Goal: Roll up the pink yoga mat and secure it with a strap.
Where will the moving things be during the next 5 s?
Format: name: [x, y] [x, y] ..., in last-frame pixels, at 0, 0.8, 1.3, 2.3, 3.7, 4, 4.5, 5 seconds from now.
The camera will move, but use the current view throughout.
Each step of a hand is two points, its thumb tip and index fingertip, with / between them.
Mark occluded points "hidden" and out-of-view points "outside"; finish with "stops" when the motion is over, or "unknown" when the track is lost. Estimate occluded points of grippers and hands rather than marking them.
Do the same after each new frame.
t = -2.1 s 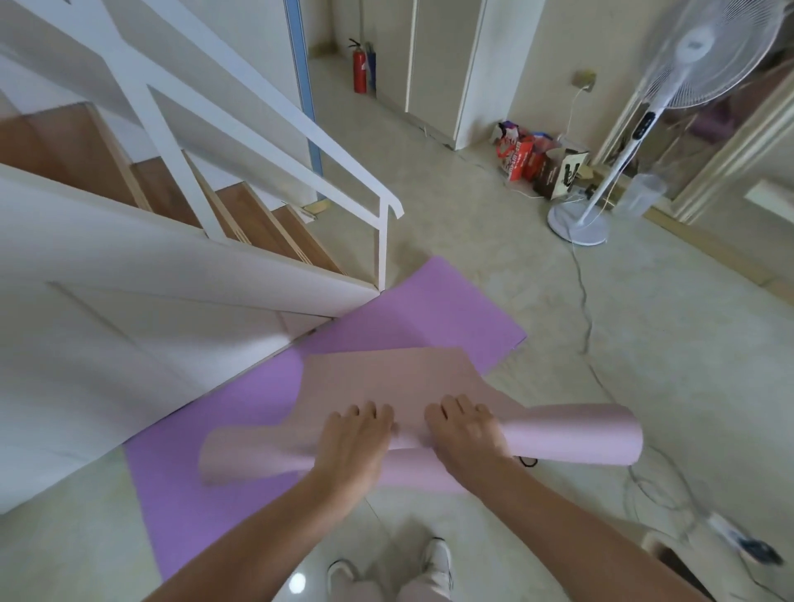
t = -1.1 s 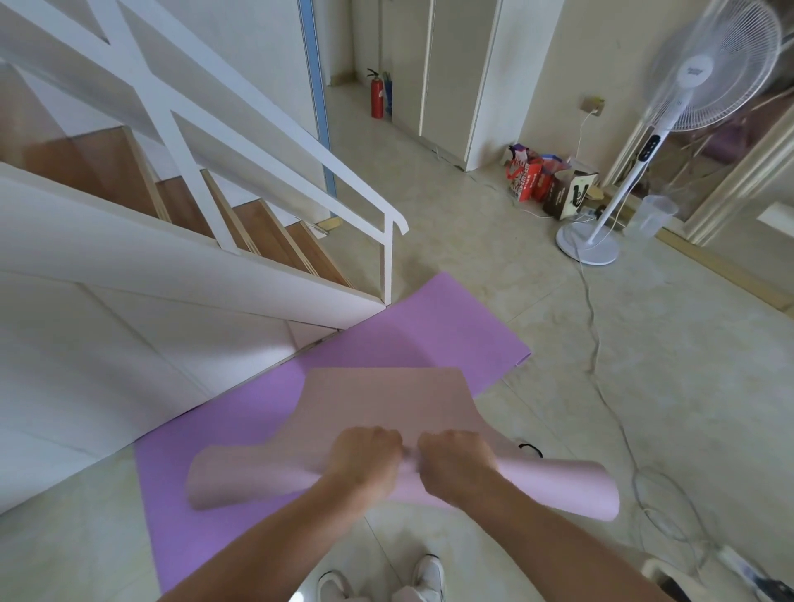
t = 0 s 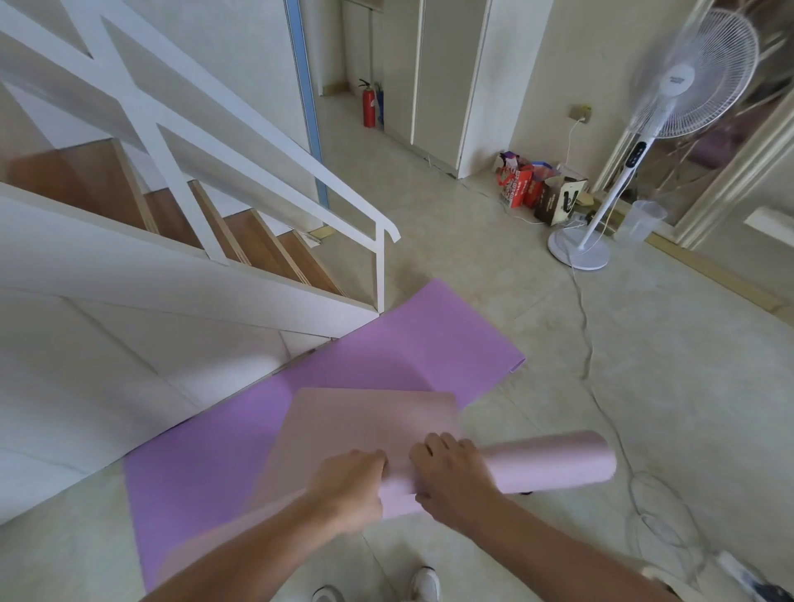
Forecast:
pink yoga mat: [397, 478] [405, 482] [405, 464] [404, 440] [406, 399] [401, 403] [400, 404] [394, 415]
left hand: [369, 489]/[379, 472] [367, 494]/[383, 466] [384, 473]/[388, 448] [392, 454]/[395, 416] [381, 408]/[392, 344] [385, 404]/[377, 370] [374, 392]/[376, 347] [371, 401]/[373, 358]
right hand: [435, 520]/[433, 477] [426, 500]/[423, 477] [420, 472]/[418, 443] [415, 435]/[411, 392] [421, 402]/[412, 365] [423, 414]/[405, 337] [419, 410]/[401, 342] [420, 418]/[400, 358]

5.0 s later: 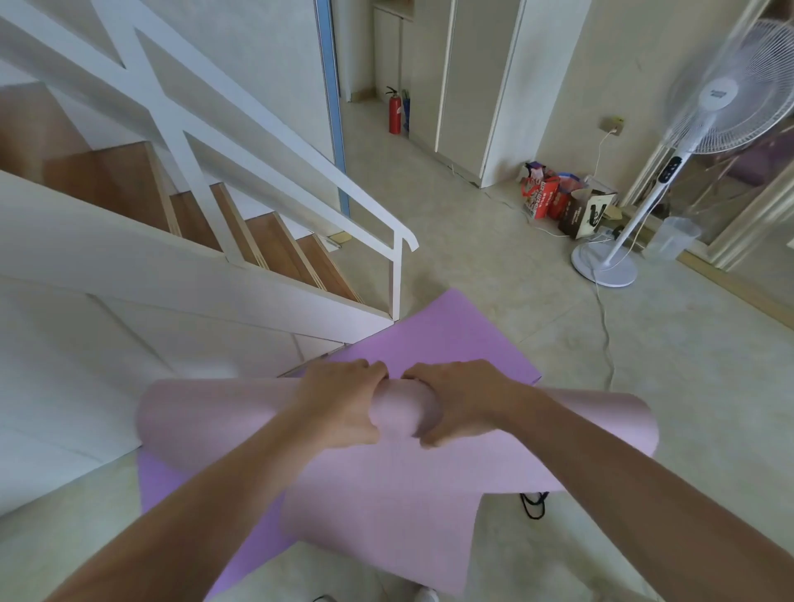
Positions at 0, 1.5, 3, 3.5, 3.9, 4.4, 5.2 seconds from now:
pink yoga mat: [397, 441] [382, 459] [375, 437] [380, 431] [382, 428] [369, 431] [368, 424]
left hand: [374, 424]/[378, 379] [369, 468]/[371, 404] [346, 441]/[356, 373] [338, 427]/[350, 364] [346, 448]/[367, 339] [343, 444]/[354, 345] [336, 453]/[349, 341]
right hand: [423, 446]/[406, 380] [412, 464]/[392, 402] [408, 451]/[372, 363] [400, 434]/[372, 356] [399, 423]/[379, 362] [391, 426]/[372, 363] [391, 414]/[372, 362]

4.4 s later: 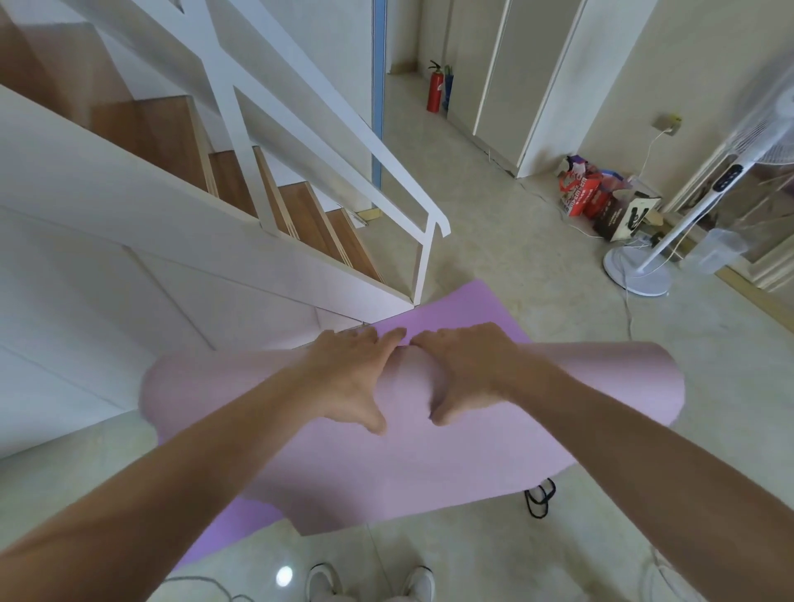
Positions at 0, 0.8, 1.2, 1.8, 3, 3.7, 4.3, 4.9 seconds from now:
pink yoga mat: [409, 420] [410, 413] [398, 403] [405, 406] [395, 386] [400, 380] [405, 392] [401, 389]
left hand: [383, 430]/[400, 330] [372, 438]/[396, 326] [374, 414]/[388, 346] [379, 407]/[387, 333] [354, 408]/[357, 318] [359, 412]/[355, 306] [369, 436]/[374, 321] [368, 448]/[382, 316]
right hand: [433, 418]/[415, 350] [438, 407]/[417, 349] [439, 416]/[412, 328] [440, 425]/[416, 319] [425, 387]/[389, 316] [423, 385]/[388, 310] [435, 404]/[400, 325] [432, 406]/[404, 331]

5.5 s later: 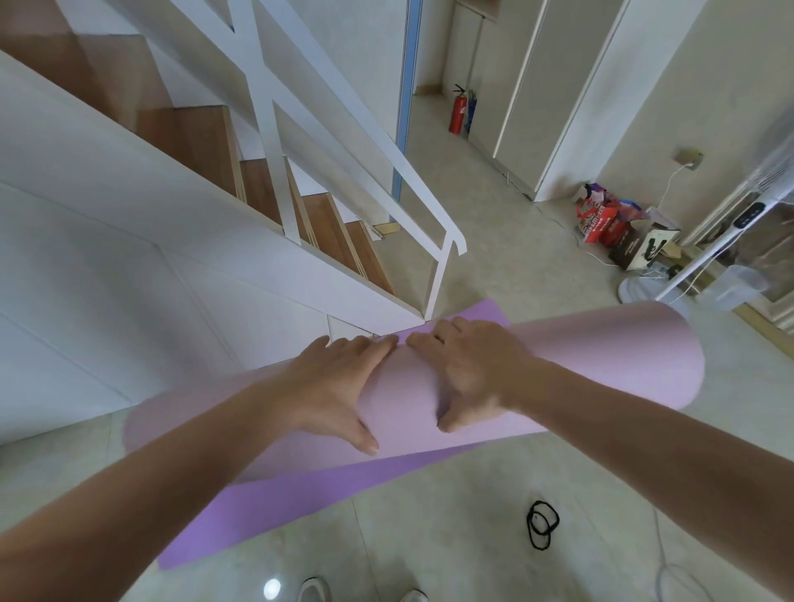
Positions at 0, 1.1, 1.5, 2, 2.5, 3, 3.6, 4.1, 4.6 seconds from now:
pink yoga mat: [409, 397] [392, 398] [395, 395] [383, 412] [363, 406] [319, 375] [333, 336] [306, 364] [320, 349]
left hand: [379, 450]/[391, 332] [352, 434]/[380, 342] [360, 434]/[372, 346] [340, 419]/[372, 364] [315, 438]/[339, 373] [283, 412]/[295, 352] [308, 326]/[305, 314] [281, 376]/[281, 368] [306, 353]/[299, 352]
right hand: [442, 424]/[411, 343] [406, 435]/[412, 366] [427, 424]/[388, 337] [385, 438]/[399, 374] [408, 460]/[402, 357] [367, 398]/[339, 345] [335, 359]/[318, 348] [316, 376]/[296, 382] [324, 403]/[324, 396]

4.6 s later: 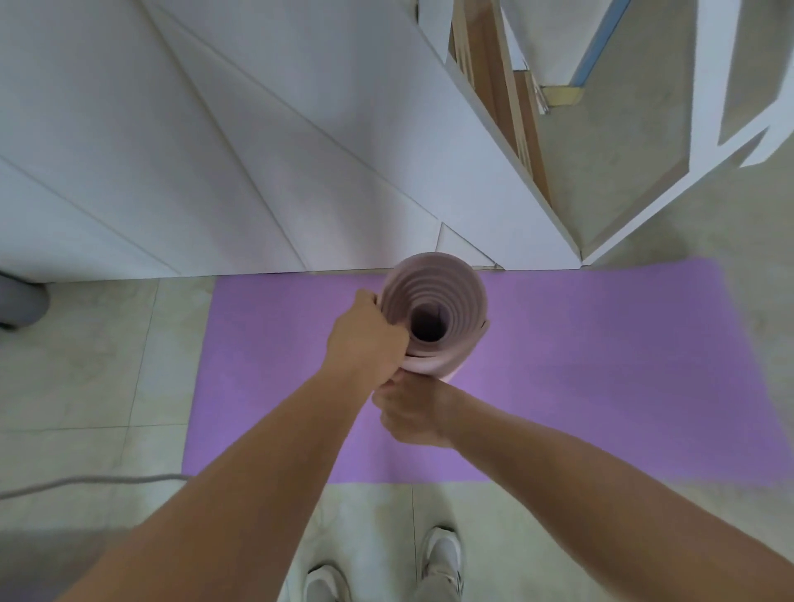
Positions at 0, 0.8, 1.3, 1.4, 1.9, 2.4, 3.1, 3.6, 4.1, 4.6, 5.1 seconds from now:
pink yoga mat: [433, 315] [430, 326] [410, 368] [408, 364] [400, 336] [413, 331] [401, 348] [496, 388] [576, 484] [616, 488] [641, 503]
left hand: [405, 326]/[390, 316] [424, 322]/[390, 334] [375, 275]/[394, 326] [366, 277]/[393, 321] [362, 269]/[384, 306] [387, 274]/[399, 300] [396, 347]/[385, 313] [497, 401]/[472, 355] [564, 553]/[611, 443] [676, 592]/[696, 506] [673, 570]/[696, 527]
right hand: [415, 416]/[418, 403] [445, 299]/[475, 307] [395, 325]/[423, 302] [410, 295]/[420, 305] [421, 261]/[426, 301] [439, 252]/[442, 293] [408, 291]/[416, 319] [503, 384]/[493, 337] [687, 535]/[642, 451] outside outside

